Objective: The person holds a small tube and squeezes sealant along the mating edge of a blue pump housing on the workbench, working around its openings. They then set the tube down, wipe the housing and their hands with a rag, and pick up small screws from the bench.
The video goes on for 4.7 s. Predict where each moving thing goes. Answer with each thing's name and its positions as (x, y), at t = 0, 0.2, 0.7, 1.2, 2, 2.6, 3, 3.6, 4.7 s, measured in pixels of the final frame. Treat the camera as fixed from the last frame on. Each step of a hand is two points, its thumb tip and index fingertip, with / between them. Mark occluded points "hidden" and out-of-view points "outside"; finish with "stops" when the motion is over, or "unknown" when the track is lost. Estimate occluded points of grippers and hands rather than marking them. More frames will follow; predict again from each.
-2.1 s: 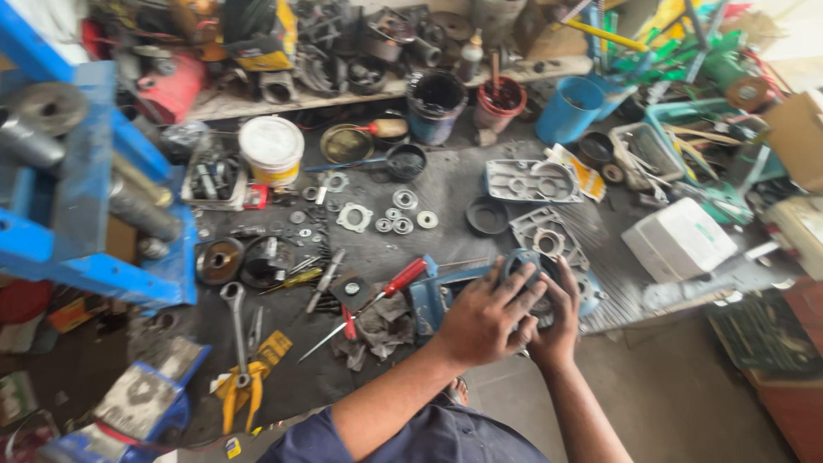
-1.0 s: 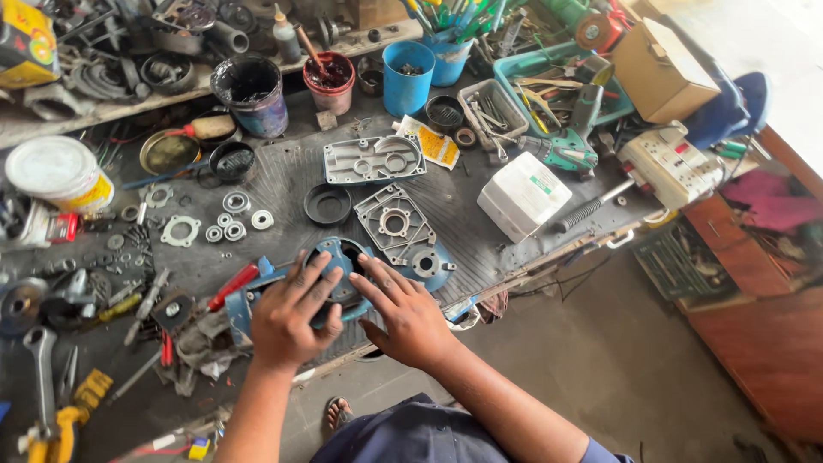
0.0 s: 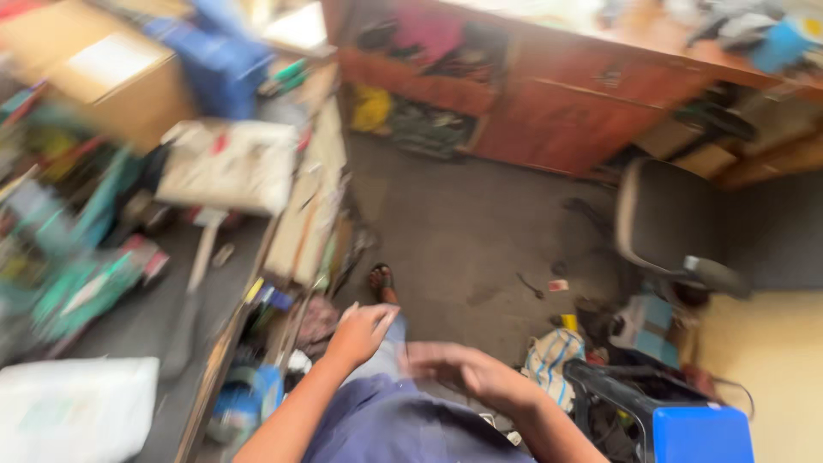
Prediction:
small white and blue sealant tube: hidden hidden outside outside outside outside outside (505, 79) (351, 411)
left hand: (406, 307)/(405, 299) (432, 277)/(433, 269) (473, 134)/(472, 136) (454, 75)/(440, 80) outside outside outside (525, 46)/(513, 33) (357, 436)/(359, 441)
right hand: (469, 374)/(410, 354) (526, 362)/(479, 351) (536, 153)/(502, 161) (546, 101)/(549, 117) outside outside outside (507, 38)/(498, 66) (359, 418)/(343, 451)

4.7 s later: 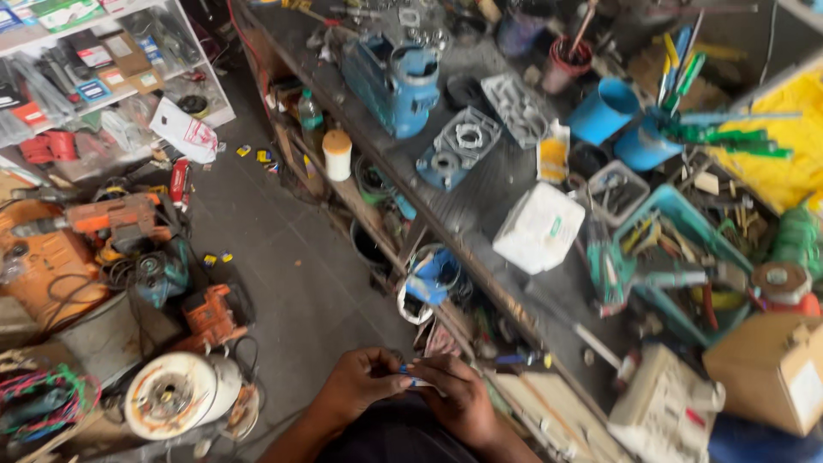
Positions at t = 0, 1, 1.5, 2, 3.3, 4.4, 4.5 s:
small white and blue sealant tube: (408, 373) (307, 172) (304, 115) (333, 95) (316, 103) (364, 137) (363, 137)
small tube wrapper: hidden (293, 125) (291, 64) (328, 44) (378, 79) hidden hidden
left hand: (408, 380)/(398, 376) (278, 137)/(270, 145) (297, 67)/(314, 79) (310, 49)/(321, 58) (301, 50)/(317, 42) (362, 91)/(372, 85) (365, 98)/(371, 103)
right hand: (417, 389)/(411, 366) (288, 148)/(302, 123) (282, 72)/(289, 43) (318, 47)/(341, 37) (321, 72)/(304, 88) (378, 113)/(369, 128) (374, 109)/(376, 116)

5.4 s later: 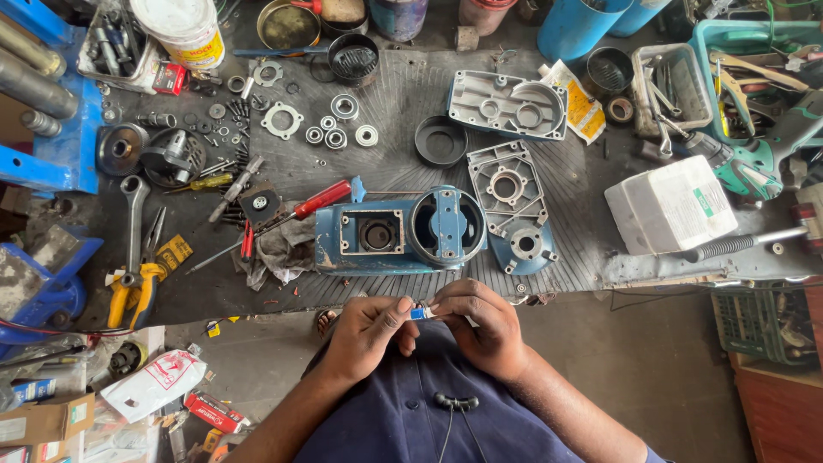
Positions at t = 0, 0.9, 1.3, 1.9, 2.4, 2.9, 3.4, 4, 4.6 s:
small white and blue sealant tube: (417, 313) (419, 313) (407, 309) (408, 311) (411, 317) (410, 322) (406, 320) (398, 322) (356, 292)
tiny white tube cap: (431, 311) (432, 310) (441, 308) (437, 315) (434, 326) (433, 333) (430, 331) (421, 331) (396, 302)
left hand: (404, 304)/(411, 336) (407, 308)/(413, 330) (403, 315)/(413, 308) (412, 320)/(416, 303) (420, 323)/(423, 312) (419, 329)/(424, 321) (414, 329)/(420, 318) (405, 327)/(412, 319) (363, 298)/(373, 286)
right hand: (439, 314)/(439, 307) (430, 319)/(437, 303) (438, 321)/(445, 306) (435, 340)/(445, 311) (434, 348)/(444, 324) (437, 350)/(442, 329) (433, 349)/(438, 328) (423, 349)/(430, 326) (396, 314)/(402, 300)

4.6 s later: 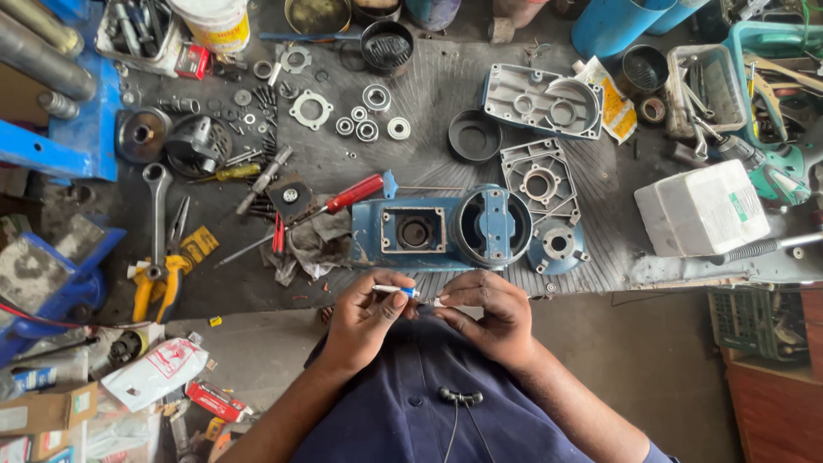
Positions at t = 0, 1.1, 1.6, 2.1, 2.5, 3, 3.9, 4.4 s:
small white and blue sealant tube: (395, 291) (311, 263) (374, 255) (417, 219) (426, 216) (433, 220) (436, 228) (440, 232)
tiny white tube cap: (438, 302) (365, 304) (603, 231) (598, 207) hidden hidden hidden hidden
left hand: (403, 298)/(410, 284) (300, 266)/(324, 260) (370, 269)/(377, 251) (424, 227)/(421, 209) (435, 224)/(432, 207) (440, 229)/(438, 212) (446, 235)/(441, 218) (442, 241)/(446, 221)
right hand: (438, 315)/(447, 301) (365, 312)/(374, 301) (599, 227)/(609, 223) (598, 199)/(606, 196) (495, 274)/(526, 236) (448, 267)/(480, 214) stops

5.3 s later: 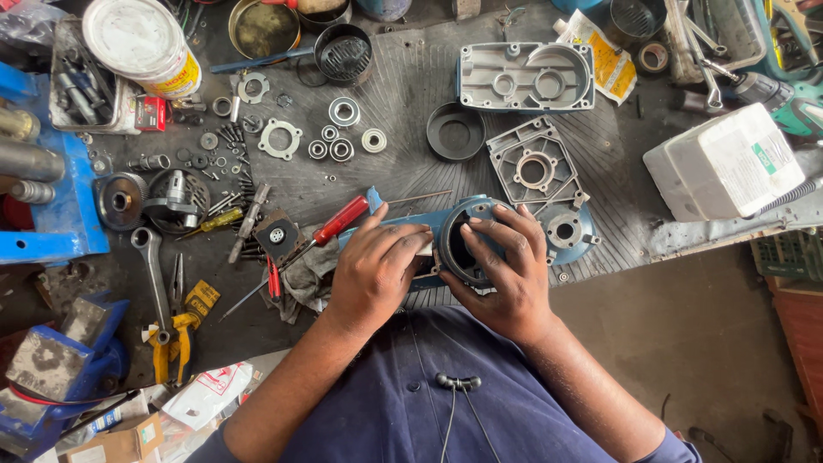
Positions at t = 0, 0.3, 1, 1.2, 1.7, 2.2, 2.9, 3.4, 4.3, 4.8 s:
small white and blue sealant tube: (424, 248) (426, 250) (425, 261) (426, 263) (424, 264) (427, 270) (429, 277) (429, 286) (422, 299) (397, 315)
left hand: (415, 245)/(425, 234) (421, 247)/(428, 240) (421, 264)/(429, 248) (422, 264)/(430, 250) (420, 265)/(427, 252) (426, 269)/(431, 258) (428, 277)/(432, 266) (431, 286)/(435, 275) (419, 303)/(423, 290) (398, 325)/(396, 308)
right hand: (446, 273)/(461, 232) (445, 273)/(461, 232) (445, 274)/(460, 233) (445, 274)/(460, 233) (445, 274)/(460, 233) (445, 274)/(460, 233) (462, 280)/(462, 233) (460, 281)/(462, 234) (461, 282)/(462, 233) (440, 354)/(427, 311)

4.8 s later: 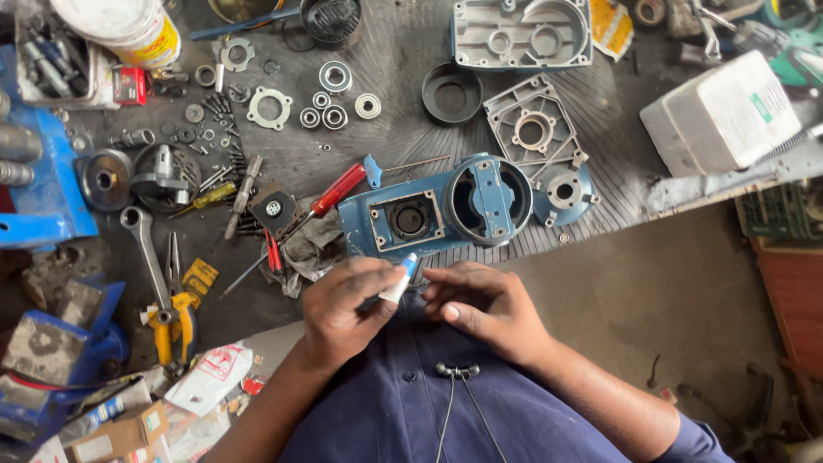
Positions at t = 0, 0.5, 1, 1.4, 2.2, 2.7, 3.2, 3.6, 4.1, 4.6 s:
small white and blue sealant tube: (400, 278) (385, 295) (358, 323) (359, 330) (400, 293) (421, 273) (411, 263) (421, 245) (417, 245) (413, 248)
left hand: (402, 289)/(399, 270) (350, 305)/(364, 294) (341, 324)/(342, 331) (351, 330)/(339, 334) (374, 306)/(396, 290) (401, 296)/(409, 287) (420, 270)/(409, 250) (428, 253)/(424, 233) (423, 254)/(422, 233) (420, 254)/(420, 235)
right hand: (445, 315)/(430, 274) (394, 302)/(390, 283) (356, 338)/(356, 315) (355, 345)/(355, 324) (413, 299)/(399, 293) (424, 283)/(412, 276) (443, 309)/(432, 286) (510, 260)/(516, 250) (469, 251)/(489, 211) (472, 250)/(491, 212)

